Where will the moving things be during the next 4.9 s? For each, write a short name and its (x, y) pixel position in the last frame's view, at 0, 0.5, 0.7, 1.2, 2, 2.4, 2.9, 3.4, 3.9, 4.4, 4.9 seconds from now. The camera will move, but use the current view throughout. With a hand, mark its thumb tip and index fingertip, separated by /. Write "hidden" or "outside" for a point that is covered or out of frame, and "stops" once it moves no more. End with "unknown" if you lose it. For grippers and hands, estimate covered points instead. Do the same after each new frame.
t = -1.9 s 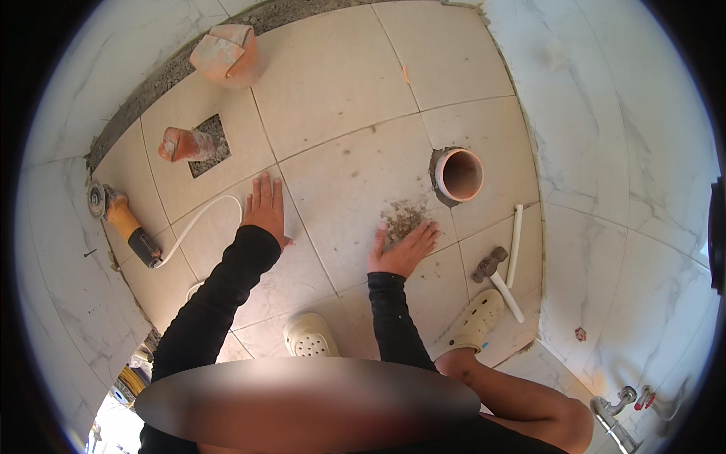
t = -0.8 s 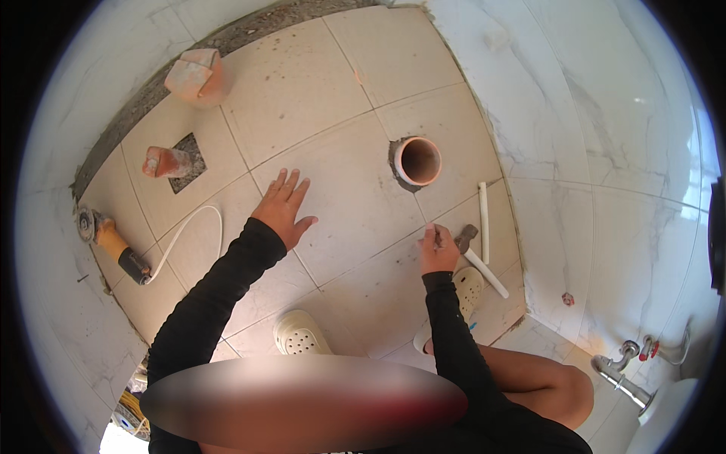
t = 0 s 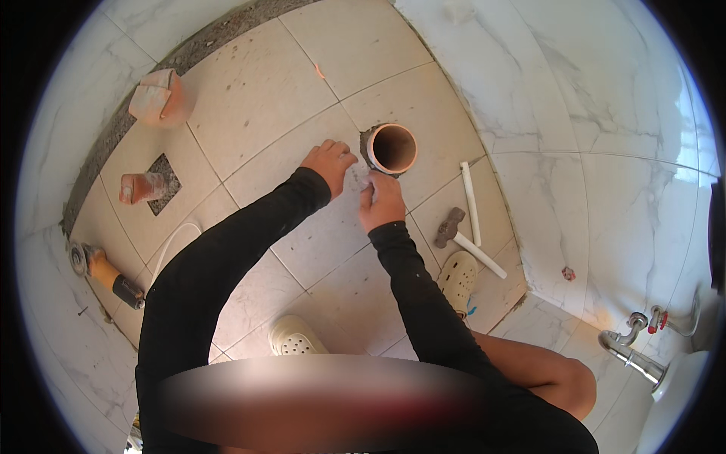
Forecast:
short white plastic pipe: (472, 204) (472, 201) (476, 192) (401, 159) (396, 197) (347, 245) (325, 202) (326, 185) stops
hammer with white handle: (462, 239) (462, 239) (462, 239) (462, 239) (462, 239) (462, 239) (457, 234) (451, 198) (396, 161) stops
left hand: (340, 179)/(353, 162) (353, 187)/(370, 171) (346, 204)/(363, 189) (335, 222)/(334, 214) (331, 235)/(334, 228) (353, 238)/(353, 238) (325, 188)/(330, 212) (335, 176)/(327, 200) (338, 176)/(325, 197) stops
right hand: (366, 188)/(371, 177) (470, 203)/(481, 199) (471, 191)/(479, 183) (401, 163)/(408, 144) (397, 200)/(403, 179) (375, 253)/(373, 235) (455, 239)/(462, 232) (450, 197)/(449, 197) (397, 163)/(401, 171) stops

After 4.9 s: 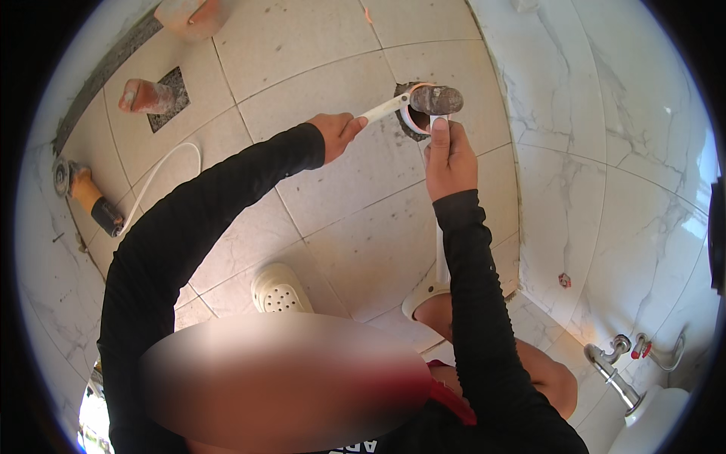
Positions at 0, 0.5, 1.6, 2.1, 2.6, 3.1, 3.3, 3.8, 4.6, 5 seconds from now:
hammer with white handle: (439, 123) (438, 114) (435, 110) (438, 106) (438, 115) (427, 114) (449, 123) (445, 138) (448, 126) (440, 135)
right hand: (439, 124)/(434, 125) (431, 113)/(429, 119) (435, 111)/(429, 119) (436, 103)/(430, 113) (437, 111)/(430, 121) (426, 111)/(430, 119) (449, 123)/(442, 132) (447, 138)/(440, 150) (450, 126)/(442, 138) (437, 134)/(437, 140)

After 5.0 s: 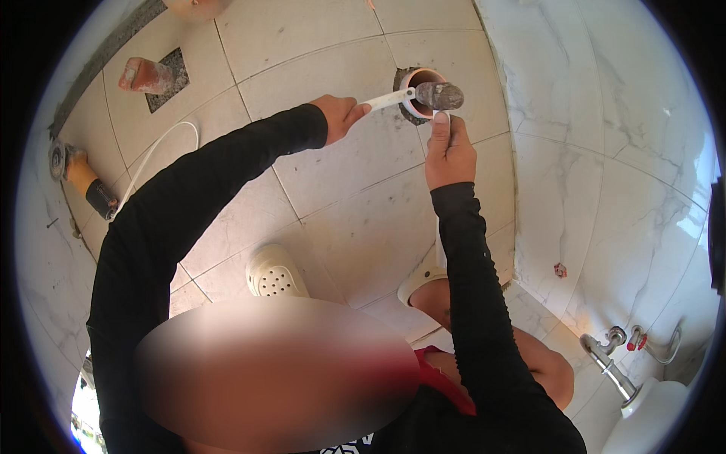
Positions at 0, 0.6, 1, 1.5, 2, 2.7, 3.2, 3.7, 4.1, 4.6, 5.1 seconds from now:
hammer with white handle: (441, 117) (444, 122) (427, 120) (448, 138) (450, 120) (448, 133) (442, 116) (442, 114) (438, 117) (451, 107) (447, 123)
right hand: (438, 116)/(437, 123) (443, 121)/(438, 131) (429, 117)/(433, 120) (448, 139)/(440, 147) (443, 119)/(438, 125) (450, 134)/(440, 141) (446, 117)/(435, 128) (443, 113)/(435, 125) (441, 115)/(433, 129) (444, 107)/(434, 115) (448, 123)/(437, 134)

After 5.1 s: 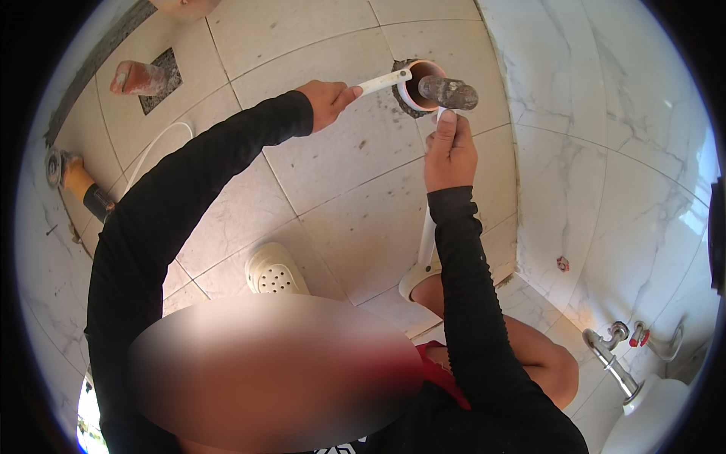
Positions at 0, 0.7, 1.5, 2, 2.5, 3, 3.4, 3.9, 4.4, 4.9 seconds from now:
short white plastic pipe: (353, 93) (353, 95) (352, 95) (353, 95) (352, 97) (355, 93) (358, 108) (359, 108) (357, 106) (361, 111)
hammer with white handle: (446, 116) (438, 104) (436, 102) (436, 102) (437, 89) (448, 109) (454, 121) (454, 119) (442, 129) (445, 133)
left hand: (360, 90)/(334, 107) (360, 91)/(334, 109) (359, 92)/(333, 110) (360, 93)/(335, 109) (357, 93)/(335, 109) (361, 92)/(335, 111) (365, 105)/(339, 122) (365, 106)/(339, 120) (364, 105)/(338, 121) (368, 109)/(341, 123)
right hand: (446, 115)/(436, 127) (441, 103)/(429, 117) (438, 102)/(429, 112) (438, 104)/(429, 113) (430, 87)/(431, 89) (450, 109)/(436, 121) (458, 122)/(443, 136) (455, 120)/(444, 130) (442, 131)/(434, 135) (449, 133)/(435, 142)

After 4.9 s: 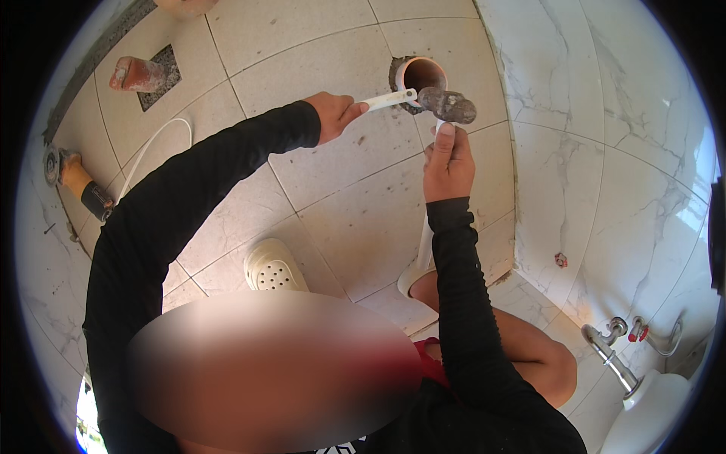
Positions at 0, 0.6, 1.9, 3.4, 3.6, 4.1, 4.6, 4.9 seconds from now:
short white plastic pipe: (360, 107) (360, 107) (353, 98) (403, 155) (400, 154) (409, 157) (404, 155) (395, 156)
hammer with white handle: (444, 128) (430, 116) (455, 118) (467, 162) (476, 141) (471, 145) (461, 159) (459, 155)
left hand: (367, 105)/(339, 119) (370, 106)/(343, 118) (363, 91)/(341, 116) (408, 160)/(387, 166) (407, 158)/(385, 164) (419, 158)/(396, 168) (415, 158)/(392, 165) (407, 157)/(384, 163)
right hand: (448, 128)/(434, 137) (437, 116)/(432, 124) (454, 117)/(453, 124) (474, 156)/(456, 162) (480, 138)/(460, 147) (482, 143)/(455, 148) (467, 153)/(443, 159) (463, 149)/(440, 157)

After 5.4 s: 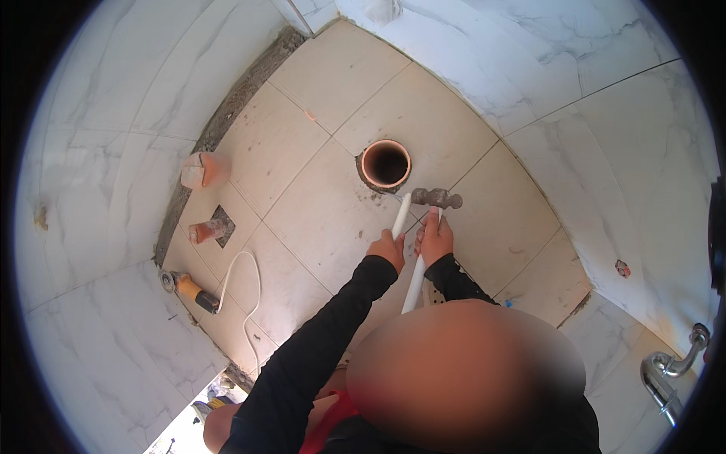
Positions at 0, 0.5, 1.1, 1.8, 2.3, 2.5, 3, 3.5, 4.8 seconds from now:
short white plastic pipe: (395, 234) (404, 229) (407, 229) (413, 227) (393, 229) (403, 231) (409, 222) (428, 215) (437, 197)
hammer with white handle: (433, 216) (461, 218) (460, 220) (454, 213) (468, 213) (470, 213) (461, 211) (469, 183) (476, 179)
left hand: (402, 234)/(388, 243) (410, 228)/(398, 240) (415, 230)/(401, 239) (420, 223)/(409, 236) (398, 229)/(387, 242) (410, 229)/(398, 242) (416, 221)/(407, 237) (432, 206)/(426, 226) (441, 197)/(435, 204)
right hand: (439, 208)/(427, 223) (467, 213)/(452, 227) (461, 212)/(445, 224) (452, 205)/(439, 220) (472, 206)/(459, 220) (475, 206)/(462, 220) (465, 206)/(453, 221) (465, 179)/(458, 194) (477, 184)/(477, 180)

